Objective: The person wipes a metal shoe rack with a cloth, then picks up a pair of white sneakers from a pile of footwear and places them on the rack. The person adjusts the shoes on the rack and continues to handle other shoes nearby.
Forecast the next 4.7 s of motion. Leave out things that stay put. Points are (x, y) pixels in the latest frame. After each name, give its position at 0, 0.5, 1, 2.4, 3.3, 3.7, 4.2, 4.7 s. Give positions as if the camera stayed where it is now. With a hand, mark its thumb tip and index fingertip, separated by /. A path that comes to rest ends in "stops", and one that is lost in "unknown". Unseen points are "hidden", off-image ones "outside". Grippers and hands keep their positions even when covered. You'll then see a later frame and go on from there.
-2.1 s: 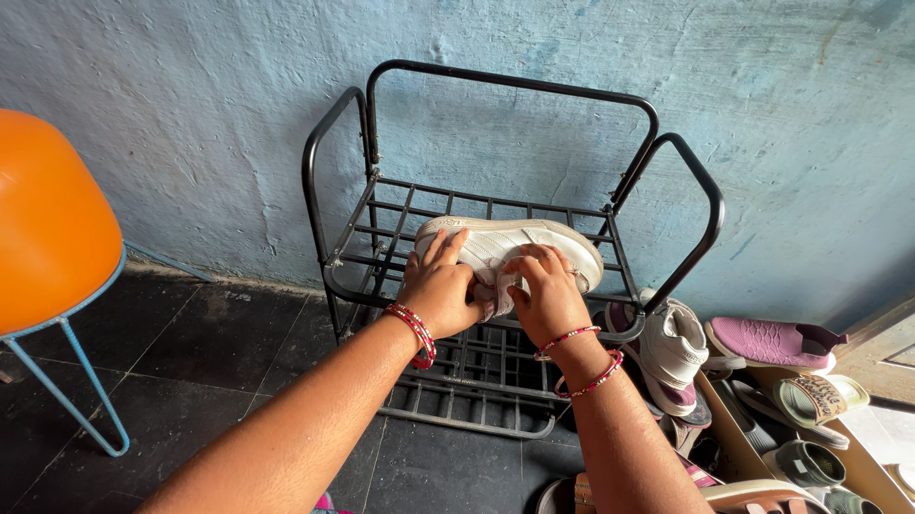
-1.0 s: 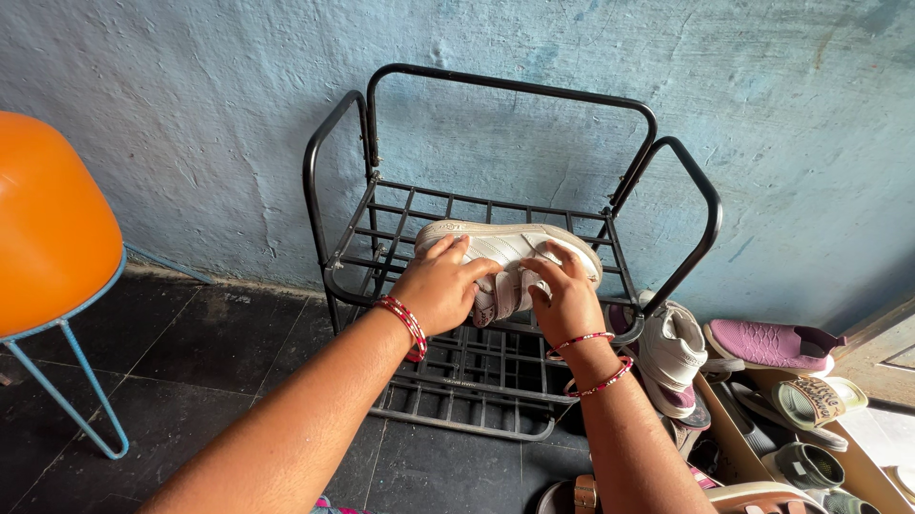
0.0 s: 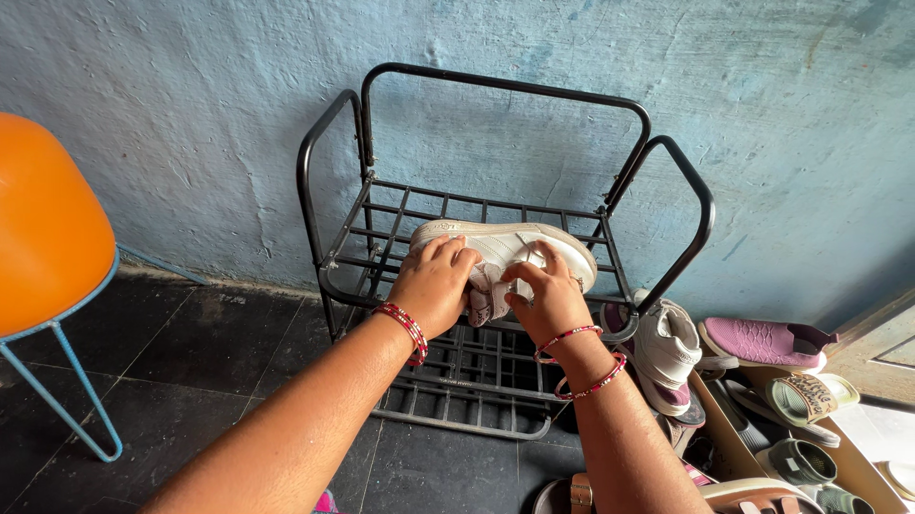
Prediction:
left hand: (461, 295)/(474, 257) (461, 295)/(472, 257) (459, 295)/(465, 266) (461, 294)/(471, 261) (462, 293)/(470, 264) (463, 291)/(468, 264) (435, 276)/(440, 242) (470, 278)/(477, 229)
right hand: (508, 302)/(505, 280) (512, 309)/(511, 292) (503, 293)/(517, 279) (516, 301)/(509, 274) (524, 297)/(524, 261) (560, 290)/(582, 253) (597, 303)/(601, 281) (691, 355)/(704, 345)

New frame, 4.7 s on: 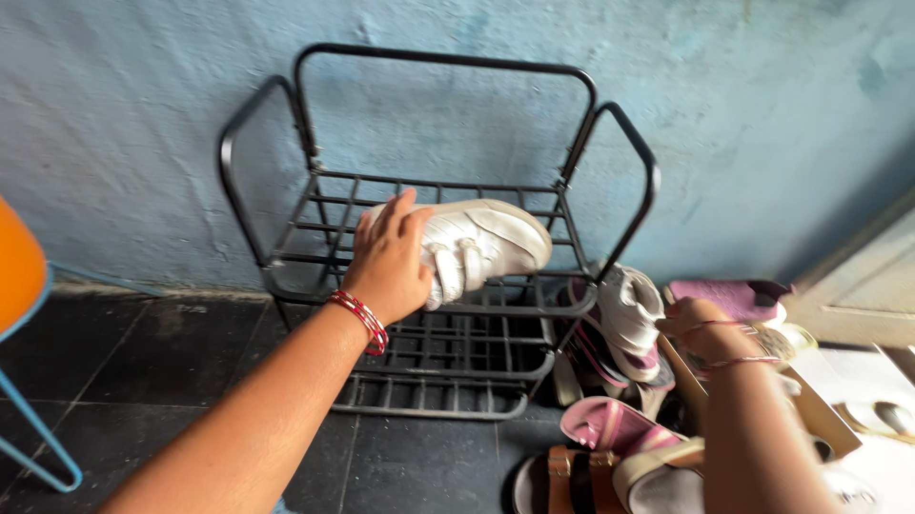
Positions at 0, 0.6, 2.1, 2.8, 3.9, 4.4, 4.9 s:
white velcro sneaker: (457, 247) (453, 251) (417, 210) (425, 189) stops
white velcro sneaker: (629, 314) (629, 314) (659, 314) (746, 238) (505, 254) (491, 263) (487, 261)
left hand: (423, 266)/(426, 215) (523, 362)/(540, 304) (472, 293)/(458, 243) (464, 293)/(457, 259) (438, 244)/(437, 223) (475, 256)/(481, 220) (483, 256)/(474, 237)
right hand: (656, 325)/(668, 313) (627, 358)/(655, 310) (684, 355)/(701, 339) (758, 297)/(792, 287) (570, 281)/(576, 261) (534, 286)/(543, 272) (507, 258)/(512, 247)

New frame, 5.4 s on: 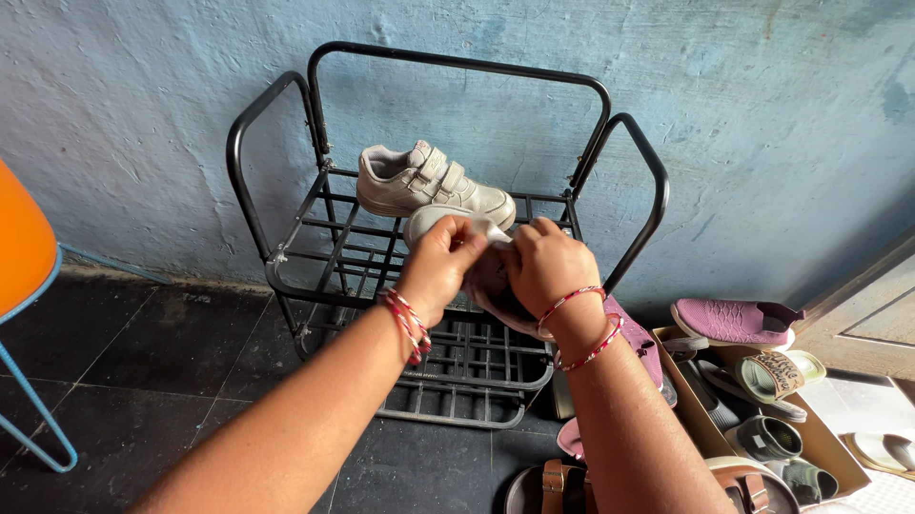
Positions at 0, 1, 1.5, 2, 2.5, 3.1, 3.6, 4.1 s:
white velcro sneaker: (486, 263) (466, 256) (468, 238) (456, 251) (471, 253) (473, 252) (464, 253) (464, 258)
left hand: (482, 234)/(482, 234) (441, 245)/(465, 209) (405, 282)/(412, 277) (436, 245)/(437, 226) (464, 274)/(457, 261) (480, 289)/(462, 265) (485, 280)/(464, 258) (450, 257)/(444, 248)
right hand: (511, 251)/(523, 247) (500, 242)/(499, 234) (512, 228)/(521, 223) (476, 267)/(459, 254) (487, 248)/(489, 237) (497, 225)/(509, 228) (488, 257)/(493, 240) (487, 231)/(498, 242)

